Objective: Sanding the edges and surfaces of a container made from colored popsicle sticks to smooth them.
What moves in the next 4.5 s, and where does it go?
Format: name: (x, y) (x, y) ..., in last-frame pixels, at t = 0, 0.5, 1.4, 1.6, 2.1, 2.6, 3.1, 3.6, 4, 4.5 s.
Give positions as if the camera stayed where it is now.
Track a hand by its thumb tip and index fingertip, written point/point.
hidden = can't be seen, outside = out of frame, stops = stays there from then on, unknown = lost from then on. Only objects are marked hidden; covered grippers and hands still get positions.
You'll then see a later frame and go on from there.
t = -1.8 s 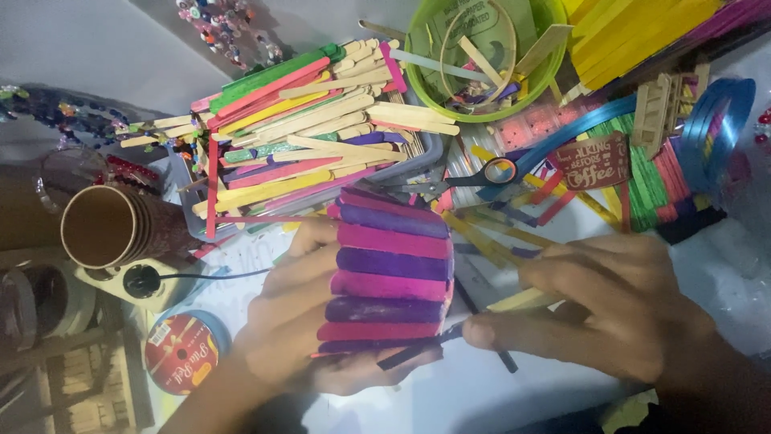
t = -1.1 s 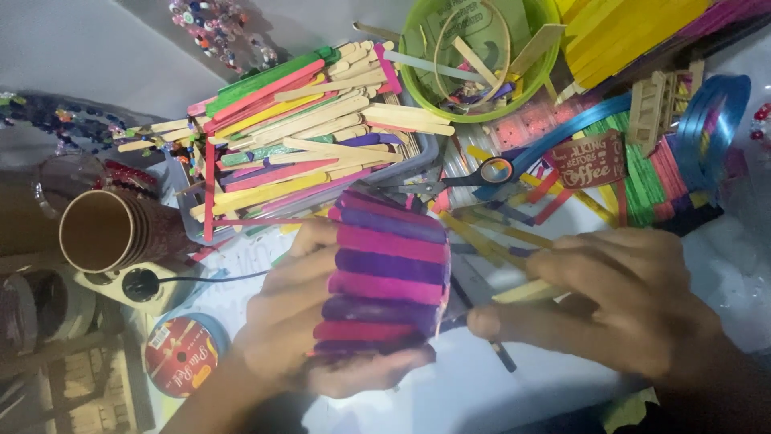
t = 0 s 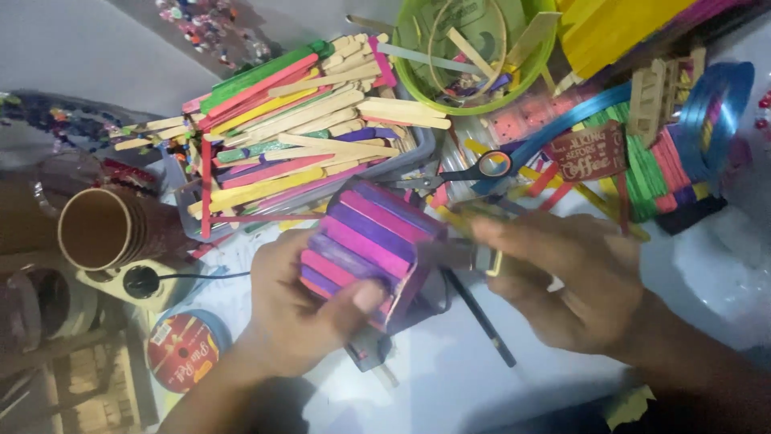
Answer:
pink and purple popsicle stick container: (373, 253) (360, 242) (367, 252) (368, 250) (372, 247) (319, 254) (379, 258) (366, 263) (367, 263) (349, 268)
cream-handled utility knife: (484, 258) (462, 284) (471, 289) (475, 286) (473, 285) (532, 232) (470, 300) (478, 299) (474, 303) (488, 314)
left hand: (380, 285)/(387, 263) (370, 296)/(368, 279) (363, 322)/(392, 280) (365, 318)/(396, 272) (364, 312)/(397, 273) (332, 323)/(341, 311) (369, 341)/(398, 292) (371, 330)/(384, 292) (368, 330)/(392, 297) (358, 338)/(371, 311)
right hand: (493, 275)/(489, 225) (470, 275)/(437, 293) (505, 281)/(448, 299) (499, 280)/(448, 292) (477, 280)/(447, 290) (560, 246)/(597, 259) (503, 290)/(450, 306) (505, 282)/(453, 304) (515, 277)/(452, 309) (508, 308)/(467, 321)

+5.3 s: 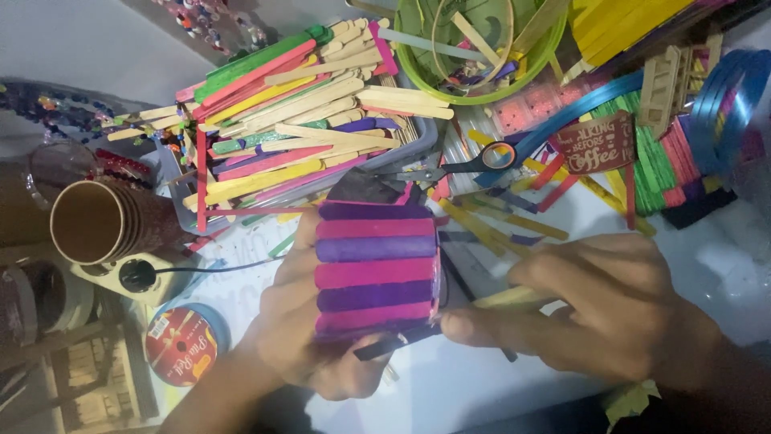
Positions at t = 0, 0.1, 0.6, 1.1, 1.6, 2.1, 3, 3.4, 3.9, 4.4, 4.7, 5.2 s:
pink and purple popsicle stick container: (377, 271) (380, 269) (368, 262) (381, 262) (366, 250) (380, 254) (322, 260) (376, 255) (376, 257) (361, 263) (388, 268) (395, 275)
cream-handled utility knife: (475, 309) (480, 304) (486, 304) (481, 293) (505, 262) (476, 291) (529, 232) (478, 302) (487, 286) (510, 296) (481, 305) (508, 293)
left hand: (377, 346)/(390, 309) (377, 338)/(393, 303) (369, 330)/(381, 300) (378, 332)/(398, 296) (369, 323)/(373, 295) (382, 323)/(400, 286) (336, 317)/(346, 299) (380, 326)/(396, 287) (382, 328)/(397, 280) (372, 334)/(378, 304) (388, 341)/(408, 306) (410, 339)/(414, 317)
right hand: (496, 294)/(453, 313) (492, 291)/(457, 311) (497, 297)/(459, 313) (492, 280)/(453, 300) (518, 261)/(532, 293) (481, 287)/(452, 296) (520, 250)/(564, 302) (485, 300)/(454, 309) (495, 277)/(459, 296) (518, 285)/(533, 301) (489, 307)/(462, 313) (496, 307)/(501, 263)

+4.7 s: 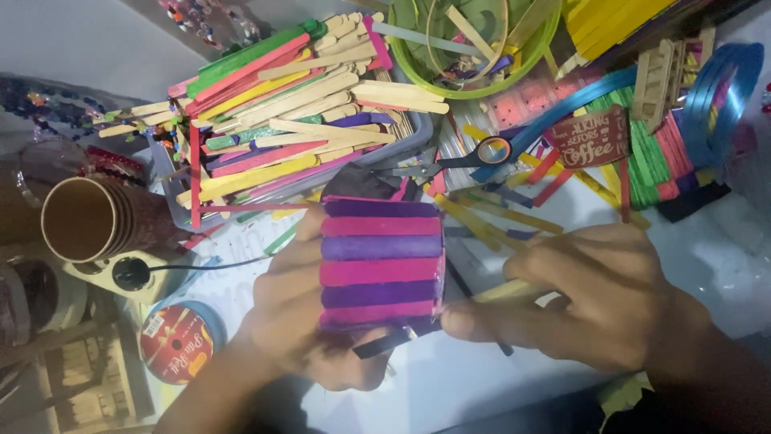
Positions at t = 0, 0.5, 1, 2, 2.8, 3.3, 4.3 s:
pink and purple popsicle stick container: (382, 265) (389, 272) (420, 260) (354, 182) (383, 208) (392, 223) (382, 221)
cream-handled utility knife: (475, 301) (501, 289) (479, 257) (517, 231) (480, 264) (481, 274) (497, 277)
left hand: (382, 338)/(402, 303) (404, 336)/(408, 313) (451, 320)/(434, 262) (361, 231)/(347, 188) (410, 284)/(400, 241) (421, 302)/(407, 244) (406, 296)/(389, 266)
right hand: (483, 304)/(456, 309) (490, 303)/(495, 260) (448, 317)/(457, 201) (508, 247)/(514, 193) (474, 278)/(450, 276) (483, 270)/(450, 282) (497, 299)/(470, 291)

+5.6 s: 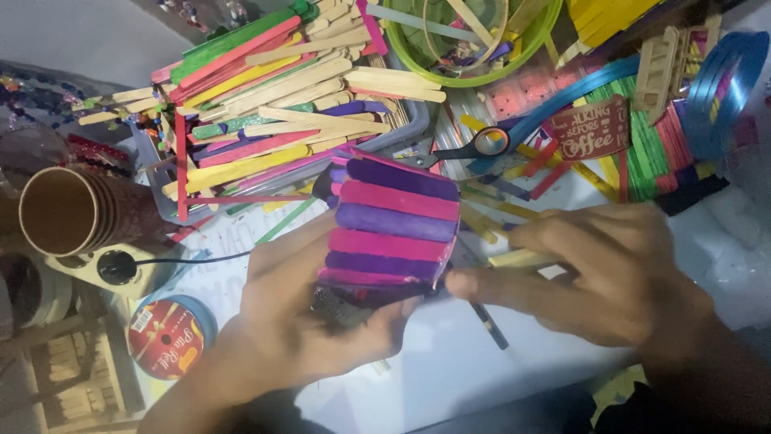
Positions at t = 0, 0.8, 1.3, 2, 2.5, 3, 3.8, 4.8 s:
pink and purple popsicle stick container: (390, 223) (396, 227) (396, 233) (378, 231) (393, 211) (390, 212) (380, 210) (366, 227)
cream-handled utility knife: (489, 264) (480, 274) (482, 278) (524, 238) (480, 265) (474, 268) (485, 258) (484, 260)
left hand: (416, 299)/(407, 252) (429, 322)/(423, 251) (432, 318)/(422, 259) (421, 329)/(406, 257) (416, 288)/(414, 244) (413, 277)/(412, 244) (395, 286)/(399, 240) (393, 298)/(391, 256)
right hand: (487, 262)/(453, 275) (466, 283)/(446, 287) (473, 295)/(452, 285) (522, 239)/(517, 240) (462, 283)/(456, 270) (461, 286)/(448, 280) (478, 272)/(463, 264) (656, 169)/(636, 202)

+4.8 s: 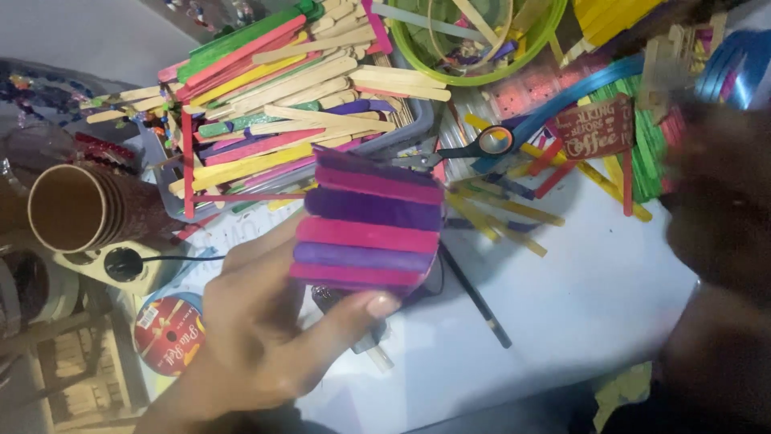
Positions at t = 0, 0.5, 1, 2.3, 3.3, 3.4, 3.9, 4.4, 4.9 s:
pink and purple popsicle stick container: (370, 222) (394, 210) (380, 218) (385, 208) (361, 234) (365, 228) (380, 217) (386, 236) (419, 260)
cream-handled utility knife: (487, 256) (486, 257) hidden (515, 245) (554, 233) (558, 232) (477, 261) (474, 278) (522, 211)
left hand: (396, 291)/(394, 251) (404, 285)/(416, 244) (393, 295)/(399, 257) (402, 278)/(410, 221) (405, 308)/(381, 276) (410, 298)/(391, 259) (429, 293)/(416, 246) (428, 310)/(422, 256) (431, 326)/(426, 271)
right hand: (659, 166)/(638, 200) (482, 273)/(462, 262) (636, 202)/(603, 183) (508, 251)/(504, 255) (659, 186)/(624, 187) (571, 237)/(550, 238) (455, 284)/(502, 262) (467, 281)/(450, 288) (511, 240)/(526, 167)

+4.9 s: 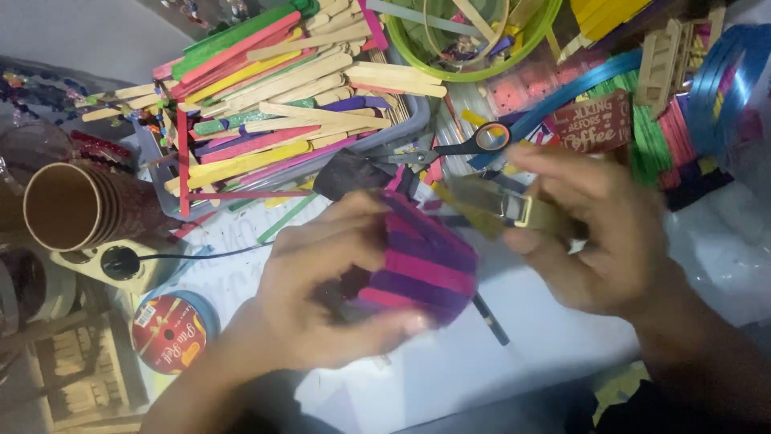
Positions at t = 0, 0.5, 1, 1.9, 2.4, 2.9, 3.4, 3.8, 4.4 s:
pink and purple popsicle stick container: (416, 260) (409, 231) (407, 221) (408, 218) (395, 262) (392, 230) (403, 235) (404, 244) (416, 250)
cream-handled utility knife: (520, 210) (493, 204) (480, 206) (475, 210) (474, 206) (480, 218) (476, 228) (486, 257) (549, 245)
left hand: (427, 327)/(423, 272) (438, 295)/(435, 206) (377, 221)/(425, 196) (455, 305)/(422, 281) (446, 296)/(433, 209) (431, 302)/(435, 215) (443, 306)/(400, 174) (443, 296)/(391, 200) (447, 326)/(412, 179)
right hand: (509, 239)/(524, 166) (469, 237)/(486, 224) (444, 280)/(447, 173) (452, 258)/(441, 210) (458, 240)/(435, 221) (453, 280)/(445, 193) (443, 292)/(447, 174) (466, 304)/(450, 175) (458, 307)/(463, 195)

